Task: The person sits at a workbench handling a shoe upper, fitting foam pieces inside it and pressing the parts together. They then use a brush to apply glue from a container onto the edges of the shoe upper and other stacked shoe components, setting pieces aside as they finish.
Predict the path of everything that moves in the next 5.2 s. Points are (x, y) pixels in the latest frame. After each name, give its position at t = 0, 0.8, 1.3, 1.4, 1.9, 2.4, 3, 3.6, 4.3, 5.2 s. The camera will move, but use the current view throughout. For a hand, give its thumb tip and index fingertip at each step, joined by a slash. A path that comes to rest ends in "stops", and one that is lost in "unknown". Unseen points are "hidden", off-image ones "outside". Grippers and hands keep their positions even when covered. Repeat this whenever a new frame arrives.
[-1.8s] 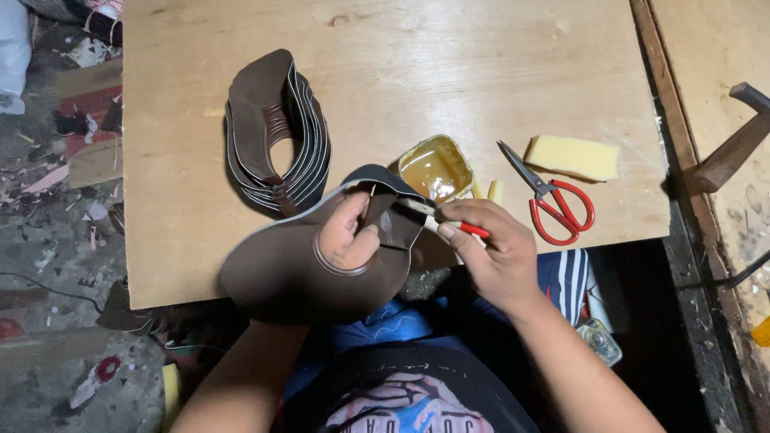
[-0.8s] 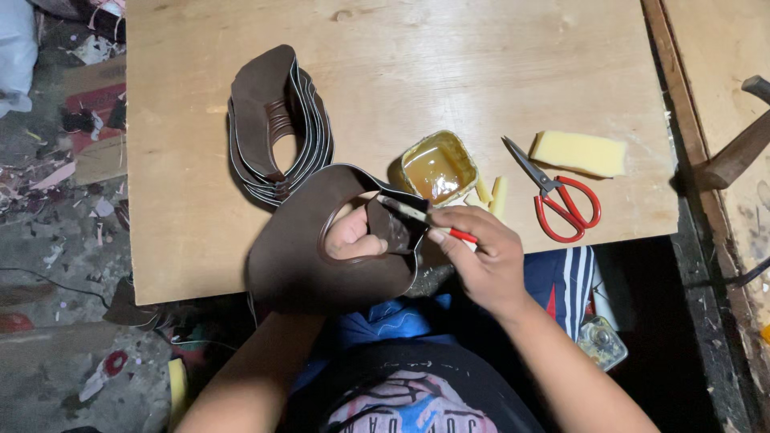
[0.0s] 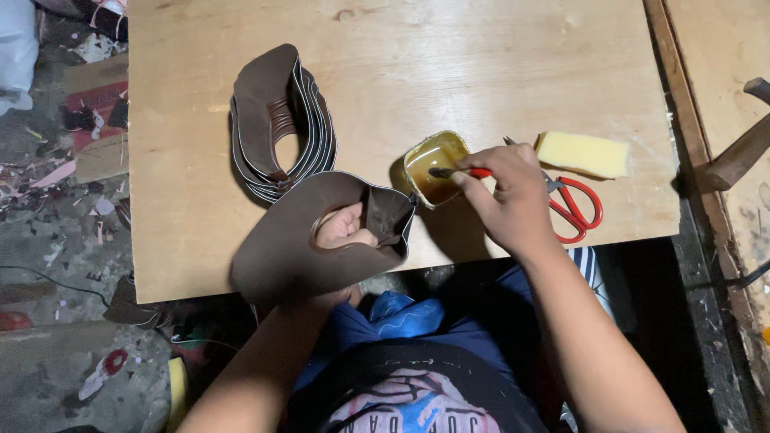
red-handled glue brush: (467, 173) (431, 217) (437, 225) (430, 227) (432, 244) (432, 239) (441, 240) (438, 250) (439, 265) (443, 256)
brown and black shoe upper: (327, 238) (339, 245) (339, 252) (339, 251) (343, 263) (330, 265) (330, 270) (327, 287) (322, 284) (328, 290)
left hand: (378, 236)/(396, 205) (387, 247)/(409, 206) (387, 253)/(399, 201) (386, 253)/(398, 202) (384, 249)/(380, 196) (371, 222)/(369, 216) (368, 220)/(373, 216) (360, 227)/(366, 214) (352, 255)/(359, 236) (367, 229)/(378, 204)
right hand: (460, 180)/(465, 168) (441, 234)/(441, 216) (439, 240)/(442, 222) (440, 241)/(441, 224) (436, 258)/(438, 246) (435, 254)/(440, 242) (445, 253)/(450, 241) (445, 253)/(449, 242) (449, 277)/(455, 265) (445, 263)/(451, 254)

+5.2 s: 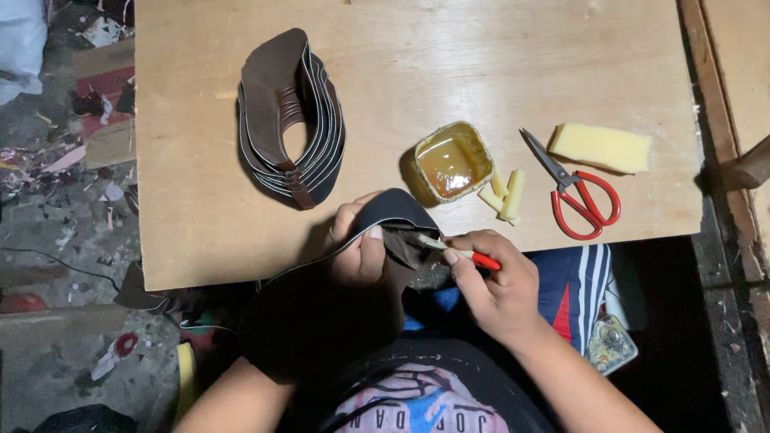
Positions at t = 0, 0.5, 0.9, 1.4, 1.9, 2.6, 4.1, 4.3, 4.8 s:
red-handled glue brush: (452, 250) (483, 175) (510, 168) (417, 250) (416, 242) (496, 161) (402, 243) (409, 261) (463, 190)
brown and black shoe upper: (334, 283) (343, 214) (355, 213) (350, 221) (369, 212) (360, 186) (341, 215) (344, 223) (348, 219)
left hand: (376, 221)/(387, 196) (362, 194)/(374, 194) (374, 204)/(385, 209) (378, 226)/(387, 232) (384, 218)/(389, 222) (350, 238)/(363, 216) (361, 225)/(359, 233) (364, 234)/(362, 240) (365, 228)/(364, 232)
right hand: (454, 258)/(460, 248) (477, 184)/(485, 174) (500, 195)/(507, 181) (410, 261)/(410, 247) (414, 256)/(416, 244) (490, 169)/(498, 159) (407, 274)/(404, 255) (407, 274)/(407, 261) (455, 208)/(460, 196)

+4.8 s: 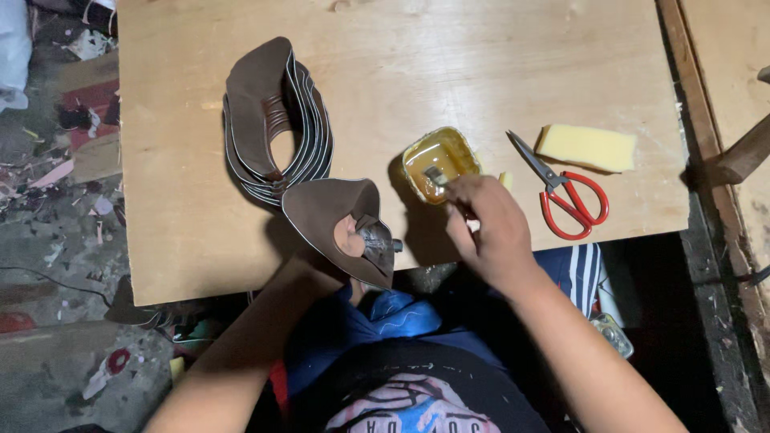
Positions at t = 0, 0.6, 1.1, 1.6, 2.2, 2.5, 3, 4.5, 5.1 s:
red-handled glue brush: (452, 194) (404, 245) (407, 261) (410, 249) (409, 252) (408, 258) (420, 268) (428, 254) (415, 259)
brown and black shoe upper: (340, 226) (343, 212) (347, 222) (349, 222) (336, 256) (333, 261) (331, 253) (366, 249) (360, 213)
left hand: (358, 234)/(356, 238) (355, 227)/(353, 229) (360, 233)/(360, 230) (362, 233)/(361, 229) (360, 239)/(368, 234) (353, 243)/(365, 239) (360, 222)/(376, 219) (382, 213)/(392, 206) (371, 216)/(372, 207)
right hand: (446, 212)/(450, 200) (419, 280)/(413, 259) (407, 284)/(406, 265) (414, 282)/(408, 260) (410, 263)/(404, 251) (416, 273)/(406, 264) (435, 274)/(430, 270) (427, 258)/(437, 254) (411, 272)/(418, 263)

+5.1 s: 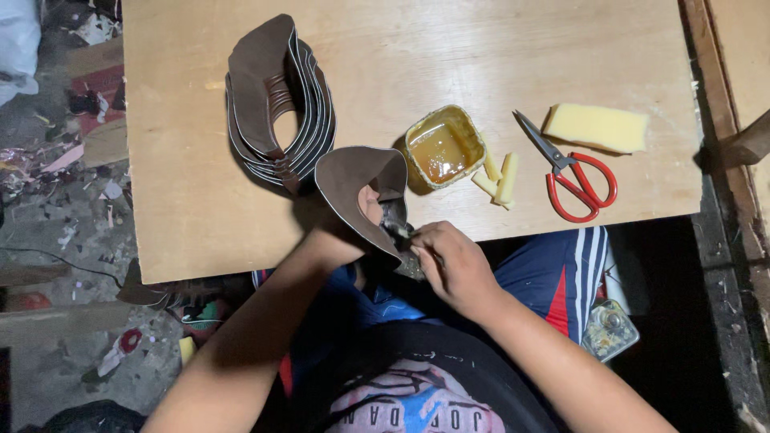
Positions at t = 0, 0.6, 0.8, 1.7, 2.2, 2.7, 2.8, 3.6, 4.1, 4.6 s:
red-handled glue brush: (419, 242) (421, 224) (474, 238) (467, 43) outside (367, 39) (373, 57) (440, 226) (489, 227) (473, 222)
brown and black shoe upper: (365, 197) (367, 198) (357, 199) outside outside stops
brown and black shoe upper: (266, 85) (266, 85) (266, 85) (266, 85) (266, 85) (268, 86) (281, 95) (293, 134) (387, 122) (322, 147)
brown and black shoe upper: hidden hidden hidden hidden hidden hidden hidden (226, 166) (274, 101) (240, 68)
left hand: (376, 200)/(377, 191) (378, 193)/(377, 189) (374, 202)/(376, 202) (356, 244)/(365, 241) (371, 259)/(365, 257) (333, 240)/(322, 222) (337, 232)/(315, 199) (303, 213)/(341, 195) (328, 174)/(322, 156) (312, 203)/(325, 197)
right hand: (415, 255)/(421, 246) (426, 240)/(426, 222) (481, 234)/(503, 217) outside outside (328, 163)/(321, 157) (324, 173)/(327, 165) (393, 229)/(393, 215) (448, 217)/(451, 204) (429, 253)/(428, 239)

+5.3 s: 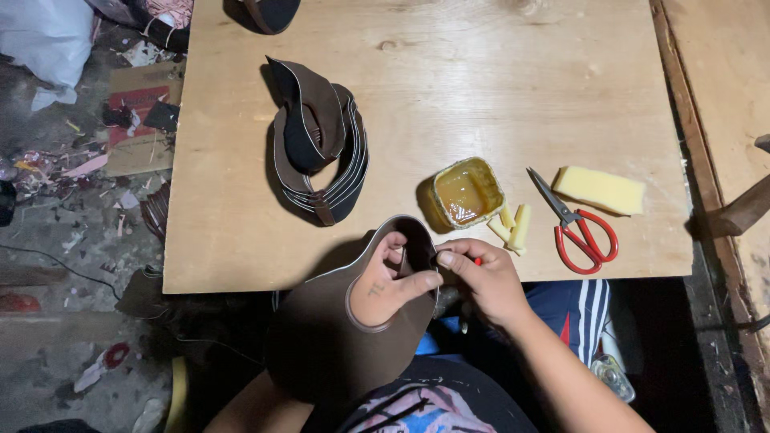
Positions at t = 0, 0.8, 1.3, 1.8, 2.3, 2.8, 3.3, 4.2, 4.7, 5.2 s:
red-handled glue brush: (467, 260) (521, 228) (504, 199) (518, 204) (452, 261) (473, 264) (451, 266) (507, 246) (434, 257) (451, 246)
brown and black shoe upper: (355, 313) (343, 258) (347, 251) (338, 253) (335, 278) (343, 290) (350, 274) (344, 266) (354, 275) (361, 287)
left hand: (433, 278)/(419, 243) (384, 247)/(393, 220) (385, 248)/(398, 219) (378, 242)/(389, 213) (392, 256)/(407, 227) (393, 262)/(396, 226) (394, 278)/(419, 244) (386, 263)/(407, 232) (396, 269)/(417, 247) (402, 276)/(409, 228)
right hand: (446, 258)/(438, 253) (576, 206)/(542, 198) (503, 210)/(504, 195) (511, 221)/(515, 203) (465, 273)/(461, 259) (480, 276)/(479, 262) (458, 278)/(457, 264) (507, 252)/(512, 238) (439, 273)/(441, 256) (453, 251)/(460, 236)

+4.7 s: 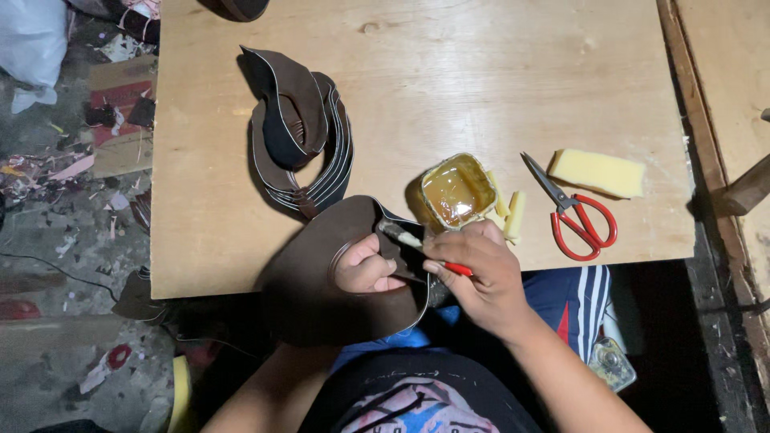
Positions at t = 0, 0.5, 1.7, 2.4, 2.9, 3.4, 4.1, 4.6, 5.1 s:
red-handled glue brush: (427, 250) (444, 237) (463, 247) (503, 234) (448, 262) (458, 267) (456, 255) (459, 244) (449, 273)
brown and black shoe upper: (346, 272) (356, 283) (337, 281) (330, 271) (341, 277) (346, 294) (353, 294) (364, 301) (339, 280)
left hand: (390, 262)/(411, 239) (398, 268)/(402, 219) (377, 258)/(374, 209) (376, 259)/(384, 203) (382, 255)/(377, 206) (373, 267)/(385, 219) (382, 263)/(381, 211) (386, 271)/(392, 226) (385, 262)/(379, 212)
right hand: (433, 266)/(433, 249) (447, 242)/(454, 226) (480, 256)/(482, 240) (504, 242)/(506, 224) (454, 278)/(453, 264) (465, 272)/(467, 260) (464, 257)/(464, 252) (484, 234)/(478, 232) (451, 286)/(453, 274)

